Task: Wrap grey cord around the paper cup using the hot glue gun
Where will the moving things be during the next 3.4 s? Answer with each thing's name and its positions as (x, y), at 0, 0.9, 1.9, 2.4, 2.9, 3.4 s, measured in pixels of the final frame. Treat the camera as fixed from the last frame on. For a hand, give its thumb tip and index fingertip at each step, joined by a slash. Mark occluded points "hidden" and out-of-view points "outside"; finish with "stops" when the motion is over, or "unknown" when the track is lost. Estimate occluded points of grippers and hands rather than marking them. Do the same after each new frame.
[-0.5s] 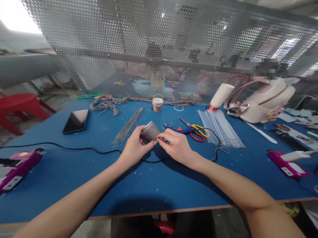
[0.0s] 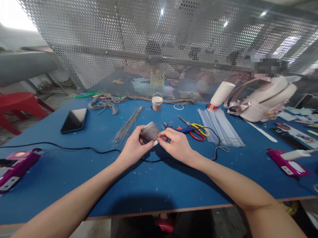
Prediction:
left hand: (153, 141)/(149, 130) (152, 141)/(147, 132) (153, 141)/(145, 135) (153, 140)/(145, 135) (152, 138)/(145, 135) (157, 142)/(149, 138)
right hand: (159, 139)/(158, 140) (161, 138)/(160, 140) (161, 139)/(162, 141) (161, 139)/(161, 141) (162, 138)/(162, 140) (155, 144)/(157, 147)

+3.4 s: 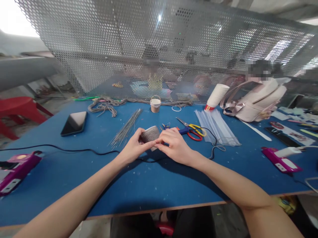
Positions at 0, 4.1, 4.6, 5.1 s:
paper cup wrapped in grey cord: (151, 136) (148, 134) (148, 134) (149, 129)
grey cord: (159, 143) (174, 157) stops
right hand: (154, 145)/(156, 147) (301, 109)/(313, 134) (204, 133)/(194, 128) (181, 134)/(171, 131)

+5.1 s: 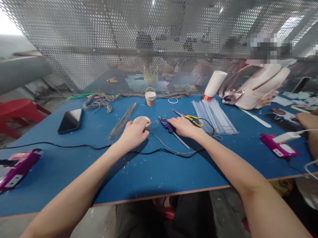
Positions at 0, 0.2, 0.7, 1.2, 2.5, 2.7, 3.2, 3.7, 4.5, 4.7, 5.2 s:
paper cup wrapped in grey cord: (143, 123) (143, 124) (150, 127) (148, 124) (150, 128) (149, 127) (133, 118) (141, 119) (147, 123) stops
blue hot glue gun: (166, 125) (171, 118) (176, 121) (178, 130) (171, 133) (164, 150) (177, 186) (176, 135) (169, 141) stops
grey cord: (168, 148) (168, 148) (170, 150) (169, 150) (162, 141) (157, 138) (150, 149) (159, 155) stops
left hand: (145, 130)/(150, 125) (138, 127)/(143, 123) (145, 127)/(144, 120) (151, 132)/(143, 117) (156, 134)/(146, 121) (154, 131)/(141, 120) (138, 120)/(124, 114) (146, 127)/(135, 113) (149, 132)/(143, 116) stops
right hand: (176, 126)/(167, 124) (177, 123)/(171, 117) (169, 131)/(169, 128) (171, 137)/(172, 137) (163, 139)/(165, 137) (161, 154)/(159, 151) (171, 174)/(167, 178) (168, 139)/(176, 142) (165, 144)/(172, 148) stops

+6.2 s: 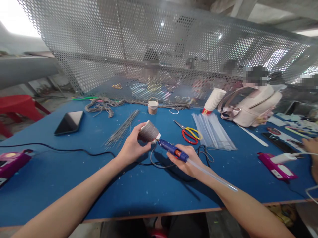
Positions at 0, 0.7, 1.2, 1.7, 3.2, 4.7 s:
blue hot glue gun: (173, 150) (176, 147) (176, 148) (172, 153) (176, 134) (167, 130)
grey cord: (158, 166) (158, 166) (158, 166) (158, 166) (158, 166) (157, 142)
left hand: (150, 141)/(147, 124) (150, 142)/(148, 124) (150, 143)/(148, 125) (151, 142)/(149, 124) (147, 138)/(142, 120) (155, 144)/(151, 128)
right hand: (169, 153)/(177, 158) (171, 151)/(182, 156) (171, 152)/(181, 158) (167, 156)/(176, 162) (179, 140)/(176, 135) (157, 139)/(157, 142)

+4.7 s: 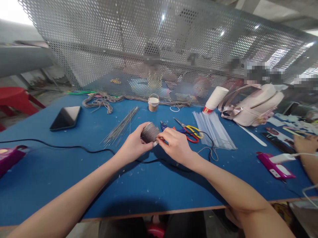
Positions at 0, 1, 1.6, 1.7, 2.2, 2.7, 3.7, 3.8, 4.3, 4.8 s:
grey cord: (159, 141) (160, 141) (160, 141) (160, 141) (161, 140) (161, 140) (177, 151) (177, 151) (202, 151) (202, 151)
left hand: (156, 142)/(152, 126) (155, 141)/(152, 127) (154, 141)/(152, 127) (155, 141)/(151, 127) (153, 140)/(150, 127) (153, 140)/(150, 126) (152, 139)/(149, 125) (151, 137)/(149, 125) (143, 130)/(145, 125) (153, 140)/(151, 121)
right hand: (158, 137)/(158, 140) (159, 138)/(160, 142) (159, 138)/(160, 142) (159, 138)/(160, 142) (160, 137)/(161, 141) (161, 137)/(161, 140) (162, 135)/(162, 137) (162, 135)/(162, 136) (153, 150)/(153, 127) (156, 141)/(158, 124)

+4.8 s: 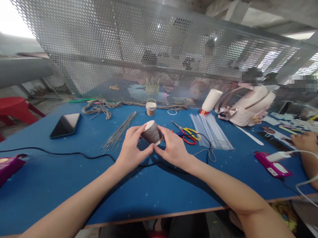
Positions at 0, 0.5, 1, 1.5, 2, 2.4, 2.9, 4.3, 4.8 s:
paper cup wrapped in grey cord: (152, 133) (150, 134) (145, 129) (142, 127) (142, 129) (138, 128) (135, 126) (147, 133) (147, 133)
blue hot glue gun: (172, 133) (172, 133) (172, 133) (172, 133) (165, 135) (168, 135) (168, 135) (171, 152) (168, 155)
grey cord: (199, 153) (199, 153) (154, 146) (150, 161) (165, 139) (151, 148) (147, 186) stops
left hand: (151, 144)/(148, 125) (152, 145)/(148, 127) (146, 139)/(139, 122) (145, 137)/(136, 120) (146, 137)/(137, 121) (143, 134)/(132, 120) (140, 130)/(128, 118) (150, 141)/(144, 125) (149, 142)/(144, 125)
right hand: (154, 145)/(155, 127) (156, 144)/(154, 128) (157, 148)/(153, 138) (154, 189)/(150, 176) (174, 140)/(165, 133) (153, 161)/(145, 152) outside (167, 157)/(172, 160) (167, 159)/(169, 161)

